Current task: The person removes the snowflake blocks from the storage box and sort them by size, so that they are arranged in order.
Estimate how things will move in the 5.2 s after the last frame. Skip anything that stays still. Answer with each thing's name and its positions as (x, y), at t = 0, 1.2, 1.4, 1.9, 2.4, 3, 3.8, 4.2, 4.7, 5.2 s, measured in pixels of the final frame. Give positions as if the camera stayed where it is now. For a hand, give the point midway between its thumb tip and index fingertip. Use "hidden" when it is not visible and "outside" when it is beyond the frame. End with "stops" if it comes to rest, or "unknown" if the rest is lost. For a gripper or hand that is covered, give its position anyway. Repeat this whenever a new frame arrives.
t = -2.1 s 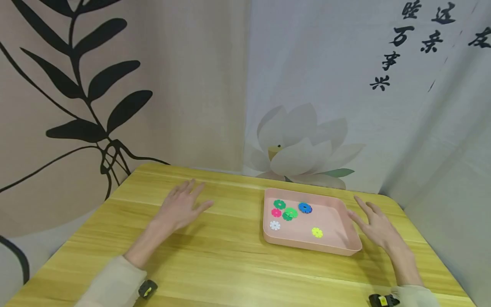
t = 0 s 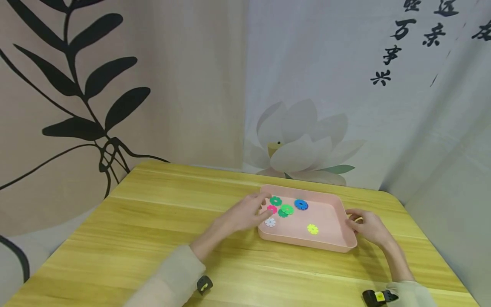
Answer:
white snowflake block: (270, 223) hidden hidden (274, 222) (278, 224) (281, 218) (258, 196) (244, 196) (242, 201) (245, 203)
left hand: (268, 205) (272, 221) (273, 221) (270, 219) (275, 225) (277, 215) (251, 194) (237, 194) (237, 200) (239, 201)

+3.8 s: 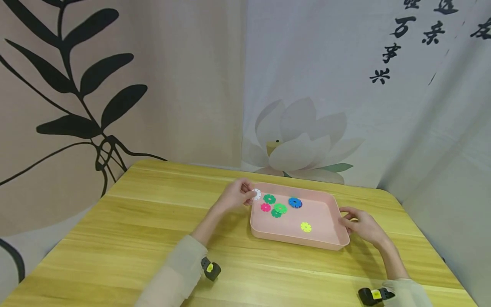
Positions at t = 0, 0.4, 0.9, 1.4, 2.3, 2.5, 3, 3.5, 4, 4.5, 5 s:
white snowflake block: (256, 194) (242, 195) (241, 200) (243, 202) stops
pink snowflake block: (265, 207) (265, 207) (265, 207) (265, 207) (265, 207) (265, 207) (265, 207) (265, 207) (270, 213) (275, 219) (278, 221)
left hand: (249, 193) (236, 193) (235, 198) (237, 199) (237, 197) (240, 193) (256, 191) (273, 201) (272, 204) (271, 216) (275, 220)

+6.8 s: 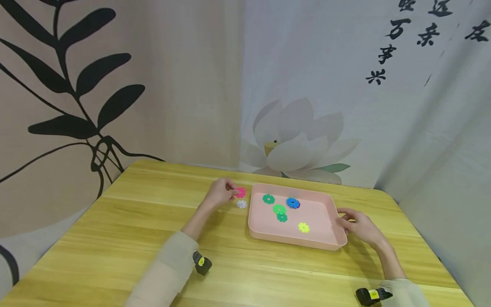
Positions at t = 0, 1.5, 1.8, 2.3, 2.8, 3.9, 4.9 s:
pink snowflake block: (240, 193) (233, 203) stops
left hand: (234, 192) (224, 201) (224, 199) (241, 195) (266, 206) (299, 224) (305, 224)

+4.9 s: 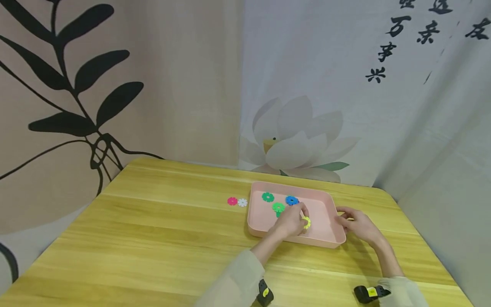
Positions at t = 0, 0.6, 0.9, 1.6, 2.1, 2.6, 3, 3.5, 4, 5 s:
yellow snowflake block: (306, 223) (300, 215) (291, 208) (254, 193) (227, 192) (219, 198) (219, 200) stops
left hand: (303, 222) (296, 212) (287, 205) (251, 190) (223, 190) (214, 196) (213, 198) (213, 198) (221, 193) (255, 195)

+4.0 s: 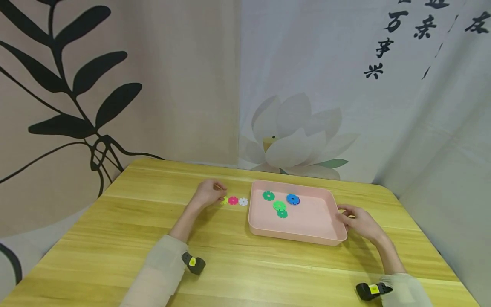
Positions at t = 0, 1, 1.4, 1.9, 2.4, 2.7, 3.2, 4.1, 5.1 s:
small green snowflake block: (282, 214) (282, 214) (282, 214) (282, 214) (285, 211) (291, 219) (292, 221) (283, 204) (241, 187)
left hand: (222, 192) (256, 193) (270, 205) (276, 212) (279, 212) (282, 214) (286, 220) (278, 204) (236, 186)

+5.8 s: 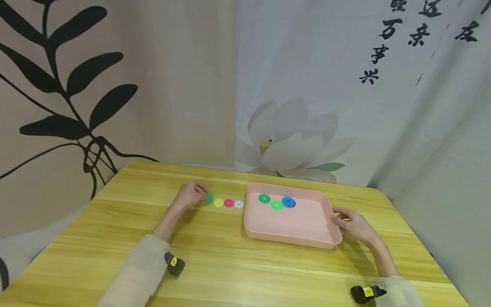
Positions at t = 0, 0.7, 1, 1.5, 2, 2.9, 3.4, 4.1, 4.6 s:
large dark green snowflake block: (264, 199) (264, 199) (264, 199) (264, 199) (264, 199) (264, 199) (269, 201) (272, 212) (273, 213)
left hand: (204, 195) (202, 199) (202, 199) (212, 193) (237, 190) (269, 199) (264, 200) (269, 210) (269, 213)

